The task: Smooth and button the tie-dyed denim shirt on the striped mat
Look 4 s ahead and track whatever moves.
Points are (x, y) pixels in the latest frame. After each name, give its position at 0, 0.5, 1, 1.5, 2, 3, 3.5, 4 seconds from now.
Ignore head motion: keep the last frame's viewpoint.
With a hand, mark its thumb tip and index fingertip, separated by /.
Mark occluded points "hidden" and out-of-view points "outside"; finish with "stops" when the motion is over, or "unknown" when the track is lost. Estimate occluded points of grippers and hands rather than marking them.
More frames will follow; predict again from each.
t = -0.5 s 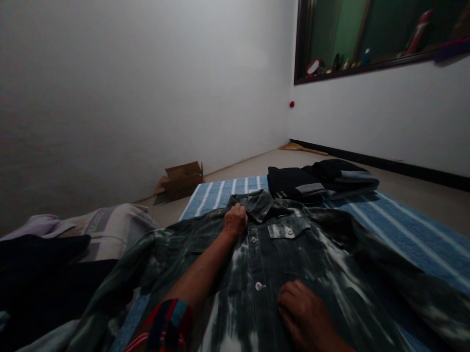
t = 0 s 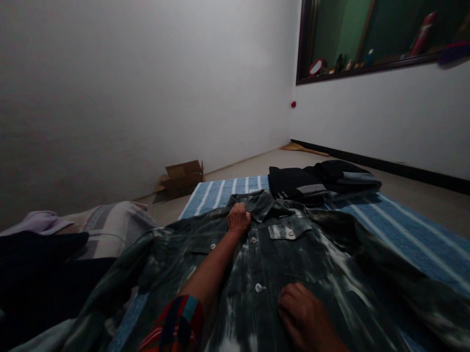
tie-dyed denim shirt: (268, 270) (268, 271) (271, 285) (269, 290) (276, 292) (251, 303) (222, 318) (214, 314)
left hand: (245, 212)/(245, 211) (248, 217)/(249, 213) (239, 251)/(239, 247) (246, 277)/(247, 276) (254, 281)/(255, 279) (221, 281)/(218, 278) (176, 323)/(187, 303) (170, 328)/(185, 301)
right hand: (286, 310)/(282, 316) (287, 311)/(281, 316) (346, 290)/(341, 284) (356, 270)/(360, 270) (344, 272)/(337, 268) (189, 346)/(191, 341) (250, 266)/(252, 254) (240, 266)/(243, 270)

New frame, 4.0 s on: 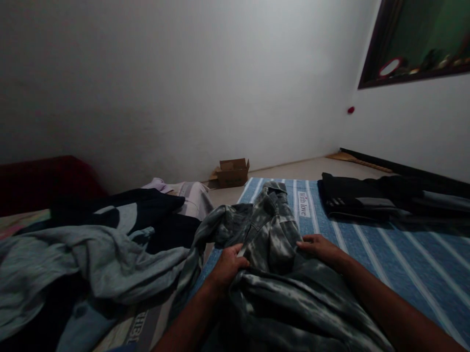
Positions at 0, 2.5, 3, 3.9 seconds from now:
left hand: (248, 265)/(254, 254) (246, 254)/(246, 257) (246, 254)/(246, 258) (249, 245)/(249, 253)
right hand: (297, 243)/(296, 250) (286, 241)/(283, 241) (286, 241)/(283, 241) (277, 235)/(274, 238)

